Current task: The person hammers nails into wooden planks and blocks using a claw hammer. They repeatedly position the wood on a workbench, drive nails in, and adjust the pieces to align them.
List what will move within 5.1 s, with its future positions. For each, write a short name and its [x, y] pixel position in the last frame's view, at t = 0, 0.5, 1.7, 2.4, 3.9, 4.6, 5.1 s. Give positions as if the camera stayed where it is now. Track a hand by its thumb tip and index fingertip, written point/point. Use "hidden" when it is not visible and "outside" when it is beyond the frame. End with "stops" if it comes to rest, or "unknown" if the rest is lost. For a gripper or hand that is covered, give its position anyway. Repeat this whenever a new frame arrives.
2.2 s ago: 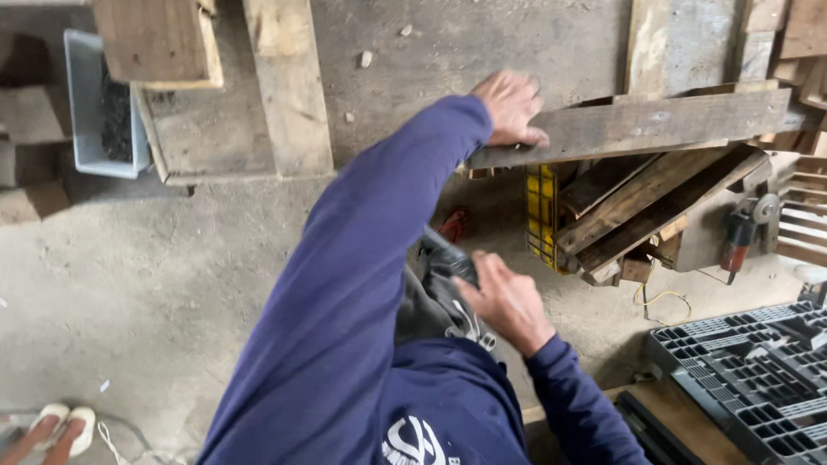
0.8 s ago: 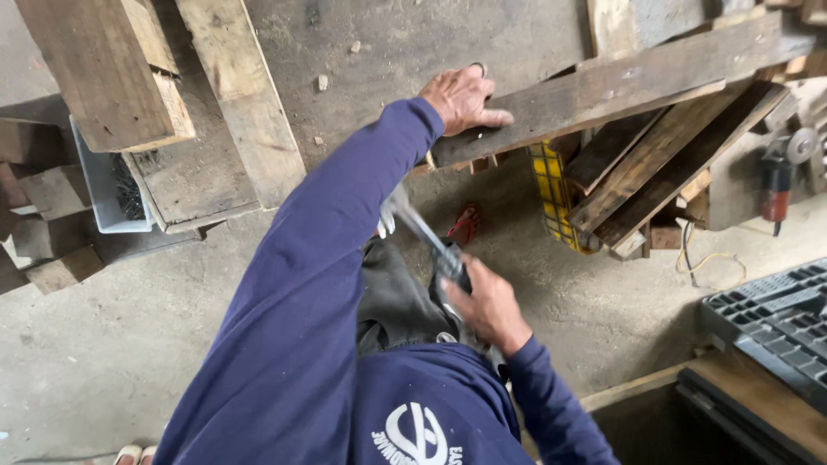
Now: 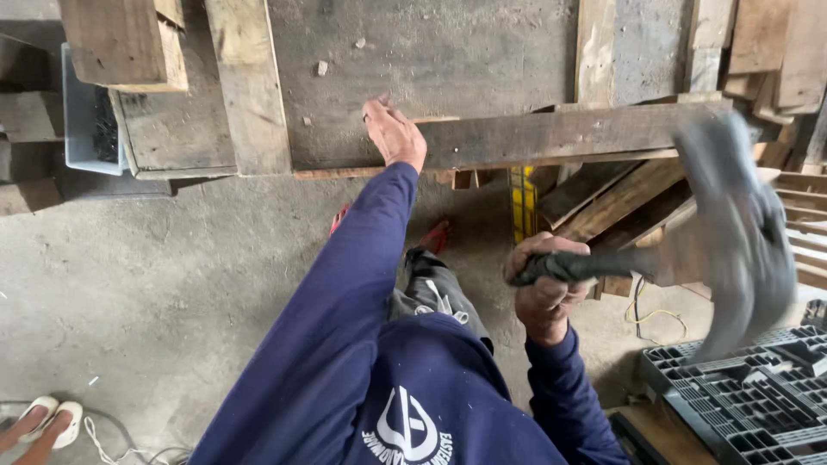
claw hammer: [646, 262] [518, 188] [485, 208] [557, 230] [497, 205] [536, 203] [513, 176]
dark plank with nailed-on blocks: [569, 134] [572, 119] [571, 127] [555, 130] [575, 126] [578, 130] [537, 136]
left hand: [390, 115]/[386, 104] [395, 83]/[395, 92] [435, 137]/[433, 127] [428, 196]/[394, 103] [436, 152]/[428, 118] [457, 143]/[431, 81] [470, 161]/[424, 170]
right hand: [542, 272]/[525, 262] [495, 243]/[490, 245] [479, 249]/[473, 256] [498, 262]/[493, 249] [476, 237]/[473, 240] [507, 217]/[497, 220] unknown

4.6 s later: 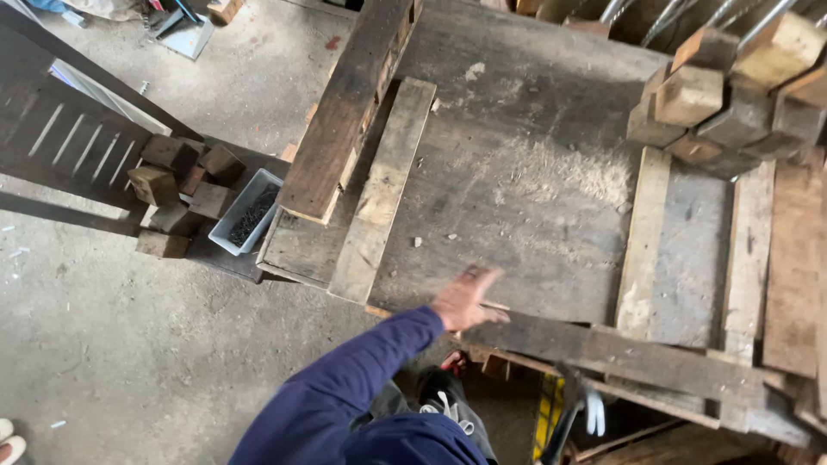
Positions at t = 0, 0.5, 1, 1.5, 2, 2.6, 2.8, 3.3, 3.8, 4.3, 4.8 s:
claw hammer: [567, 416] [550, 383] [534, 353] [519, 326] [502, 318] [506, 304] [521, 313] [704, 395] [704, 405] [704, 415] [704, 426]
dark plank with nailed-on blocks: [610, 355] [571, 346] [404, 150] [400, 131] [415, 158] [415, 144] [410, 132] stops
row of three wooden blocks: [734, 119] [734, 119] [734, 119] [734, 119] [734, 119] [734, 119] [734, 119] [734, 119] [806, 173] [812, 161] [756, 189]
left hand: [504, 326]/[497, 277] [510, 344]/[471, 338] [387, 182]/[370, 201] [382, 144]/[366, 175] [423, 189]/[407, 145] [439, 187]/[432, 149] [500, 233]/[489, 196] [600, 304]/[600, 261] [735, 209]/[768, 152] [716, 212]/[729, 160] [639, 264]/[660, 209]

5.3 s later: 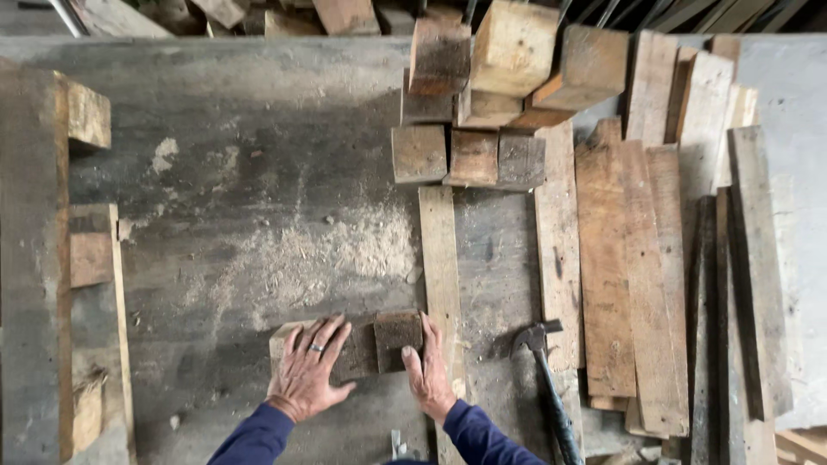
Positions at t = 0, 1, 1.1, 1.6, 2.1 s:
row of three wooden blocks: [349, 349] [352, 362] [357, 365] [367, 362] [377, 351]
left hand: [352, 388]/[346, 320] [352, 389]/[348, 325] [353, 389]/[349, 326] [358, 379]/[356, 325] [360, 362]/[358, 323]
right hand: [407, 346]/[426, 313] [406, 352]/[425, 320] [406, 353]/[427, 322] [422, 441]/[441, 409] outside/[447, 453]

